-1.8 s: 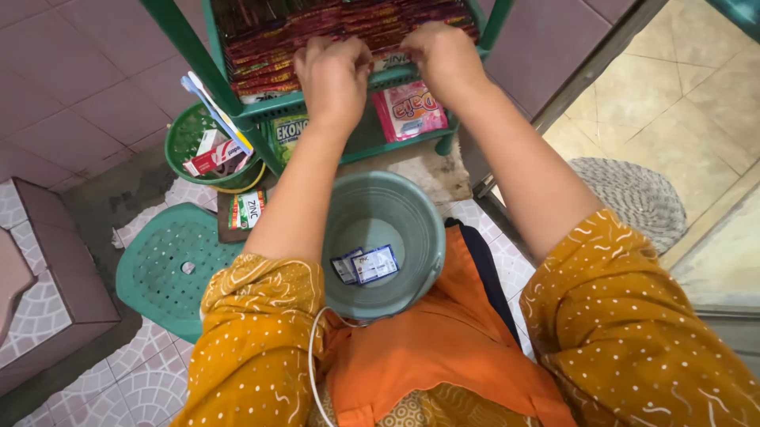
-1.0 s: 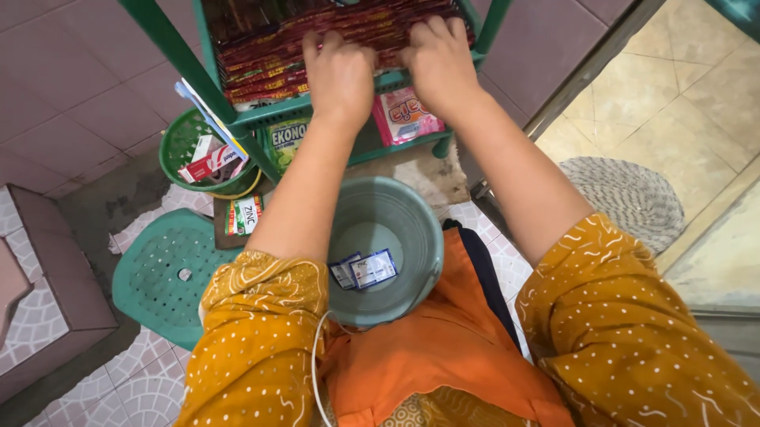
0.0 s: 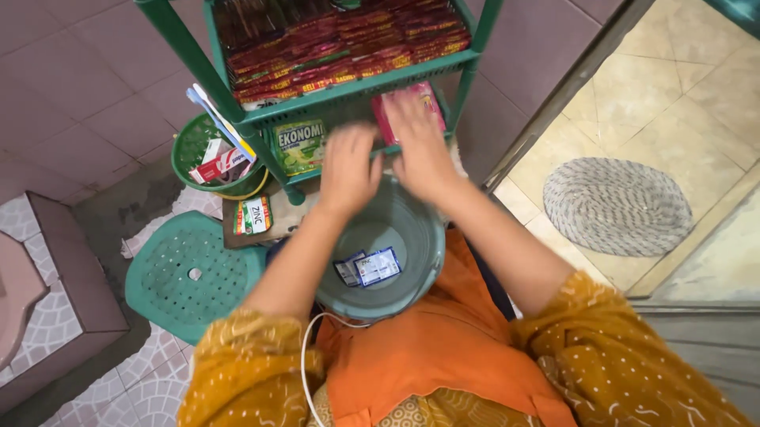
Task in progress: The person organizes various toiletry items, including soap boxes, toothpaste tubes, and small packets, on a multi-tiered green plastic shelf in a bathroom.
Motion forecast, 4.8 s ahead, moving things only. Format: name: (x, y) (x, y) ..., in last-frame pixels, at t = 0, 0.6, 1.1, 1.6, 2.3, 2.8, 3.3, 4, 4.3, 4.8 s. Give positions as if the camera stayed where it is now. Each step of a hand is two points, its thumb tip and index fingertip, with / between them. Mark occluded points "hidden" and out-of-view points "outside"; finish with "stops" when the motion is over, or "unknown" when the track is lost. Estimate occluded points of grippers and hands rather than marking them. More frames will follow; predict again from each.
blue and white Zinc sachet: (349, 270) hidden hidden (375, 296) hidden hidden hidden (404, 292) (396, 286) (394, 290)
left hand: (378, 158)/(376, 135) (381, 279)/(378, 253) (397, 286)/(383, 256) (380, 280)/(377, 262) (376, 312)/(375, 297) (375, 310)/(377, 300) (373, 310)/(377, 302) (395, 308)/(411, 276) (381, 304)/(409, 265) (382, 301)/(394, 272)
right hand: (400, 153)/(389, 104) (420, 232)/(406, 203) (418, 238)/(406, 207) (417, 252)/(409, 222) (421, 253)/(413, 221) (421, 252)/(412, 222) (422, 255)/(411, 226) (411, 252)/(404, 228) stops

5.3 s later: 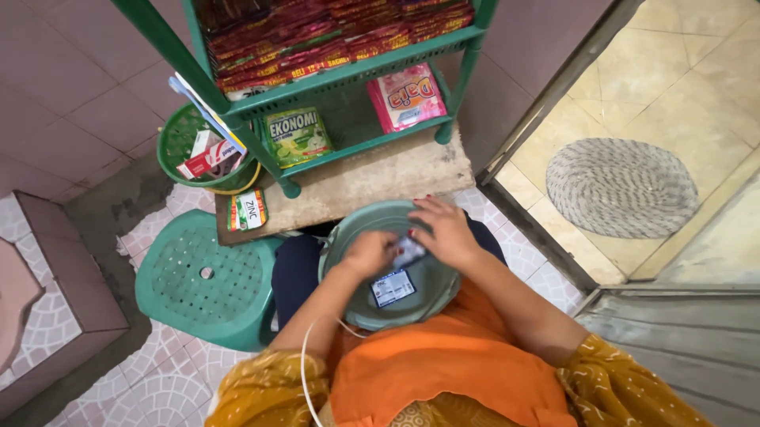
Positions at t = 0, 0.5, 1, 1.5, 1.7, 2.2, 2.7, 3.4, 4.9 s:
blue and white Zinc sachet: (406, 250) (383, 185) (363, 159) (274, 72) (272, 75) (287, 83) hidden hidden hidden
left hand: (399, 253)/(397, 245) (374, 195)/(348, 160) (347, 164)/(344, 147) (252, 75)/(249, 60) (245, 78)/(248, 66) (262, 89)/(260, 87) (269, 93)/(260, 92) (279, 84)/(269, 82) (392, 286)/(390, 262)
right hand: (413, 232)/(410, 214) (398, 195)/(388, 169) (378, 161)/(371, 149) (297, 73)/(291, 57) (292, 74)/(291, 64) (303, 79)/(302, 78) (295, 83)/(293, 86) (304, 84)/(301, 75) (417, 257)/(404, 246)

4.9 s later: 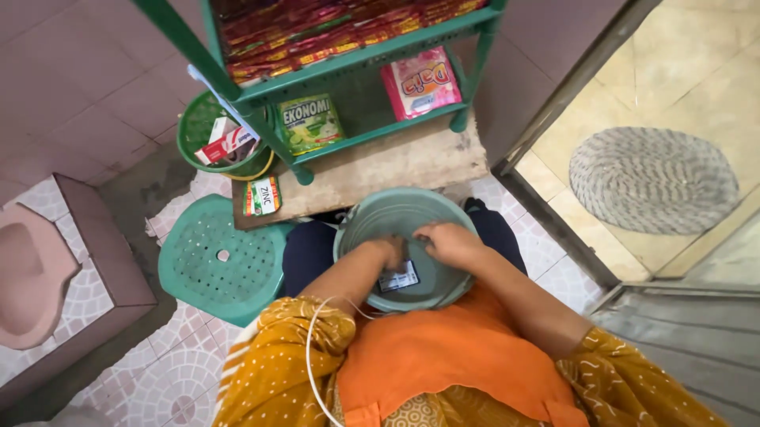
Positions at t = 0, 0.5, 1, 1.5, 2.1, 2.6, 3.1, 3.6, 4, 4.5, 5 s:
blue and white Zinc sachet: (398, 276) (419, 273) (423, 287) (408, 289) (400, 287) (397, 289) (390, 197) (377, 164) (363, 87) (332, 29) (333, 32)
left hand: (402, 275)/(401, 251) (396, 290)/(412, 257) (406, 298)/(413, 285) (426, 294)/(421, 303) (412, 291)/(415, 293) (409, 296)/(417, 298) (385, 191)/(392, 176) (372, 178)/(373, 159) (357, 102)/(342, 80) (324, 41)/(315, 23) (329, 45)/(325, 34)
right hand: (428, 246)/(415, 234) (429, 248)/(416, 232) (432, 248)/(417, 229) (433, 249)/(419, 232) (432, 250)/(417, 233) (431, 251)/(417, 234) (416, 196)/(412, 169) (405, 161)/(404, 148) (394, 112)/(395, 94) (369, 40)/(362, 19) (368, 39)/(371, 29)

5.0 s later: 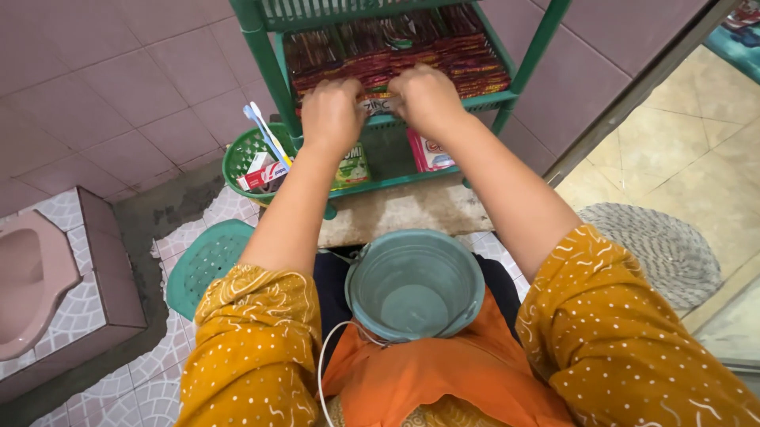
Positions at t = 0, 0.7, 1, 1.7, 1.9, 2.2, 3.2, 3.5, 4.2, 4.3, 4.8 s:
red and white toothpaste box: hidden hidden hidden hidden hidden outside (460, 170) (403, 172) (351, 164) stops
left hand: (360, 107)/(357, 97) (355, 99)/(354, 99) (354, 101)/(355, 102) (352, 110)/(351, 112) (356, 107)/(359, 90) (375, 109)/(361, 58) (380, 221)/(363, 186) (382, 225)/(363, 188) (377, 232)/(365, 189) stops
right hand: (395, 104)/(399, 96) (393, 101)/(398, 102) (392, 101)/(394, 101) (393, 112)/(394, 112) (399, 102)/(391, 98) outside (532, 197)/(531, 172) (444, 192)/(445, 175) (377, 184)/(384, 181) (382, 184)/(384, 183) (383, 182)/(372, 170)

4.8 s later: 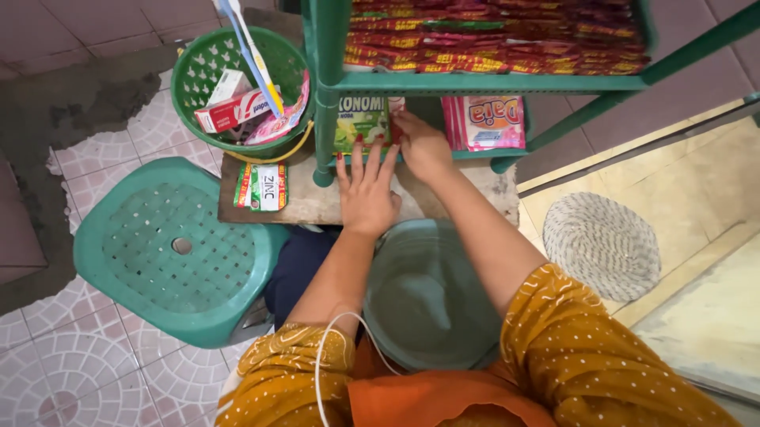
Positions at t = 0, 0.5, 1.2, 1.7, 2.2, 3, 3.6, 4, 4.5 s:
red and white toothpaste box: (397, 119) (447, 142) stops
red and white toothpaste box: hidden hidden outside outside (575, 72) (420, 123) (413, 133) (416, 127) (451, 167)
left hand: (391, 197)/(394, 145) (413, 191)/(411, 143) outside outside (531, 160)/(552, 81) (395, 188)/(398, 145) stops
right hand: (405, 136)/(396, 118) (432, 177)/(424, 151) outside outside (527, 165)/(561, 118) (415, 139)/(435, 126) (415, 152)/(421, 147) (423, 133)/(438, 126) (493, 135)/(492, 111)

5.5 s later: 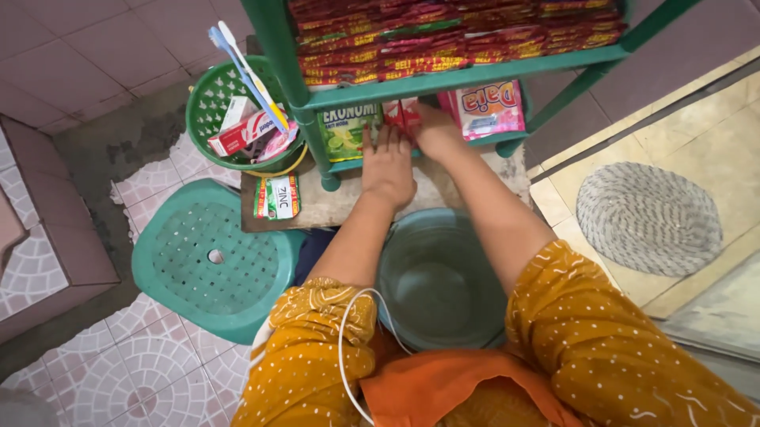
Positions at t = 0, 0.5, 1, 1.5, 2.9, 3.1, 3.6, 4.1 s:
red and white toothpaste box: hidden hidden hidden hidden (617, 154) (461, 179) (446, 116) (428, 104)
left hand: (406, 172)/(401, 131) (410, 178)/(402, 137) (402, 173)/(403, 137) outside (463, 176)/(479, 121) (441, 198)/(447, 180) (432, 158)/(416, 118) (428, 156)/(418, 126)
right hand: (415, 122)/(413, 106) (420, 127)/(414, 111) (415, 136)/(412, 118) outside (662, 75)/(660, 48) (464, 154)/(477, 115) (449, 116)/(458, 89) (431, 118)/(437, 105)

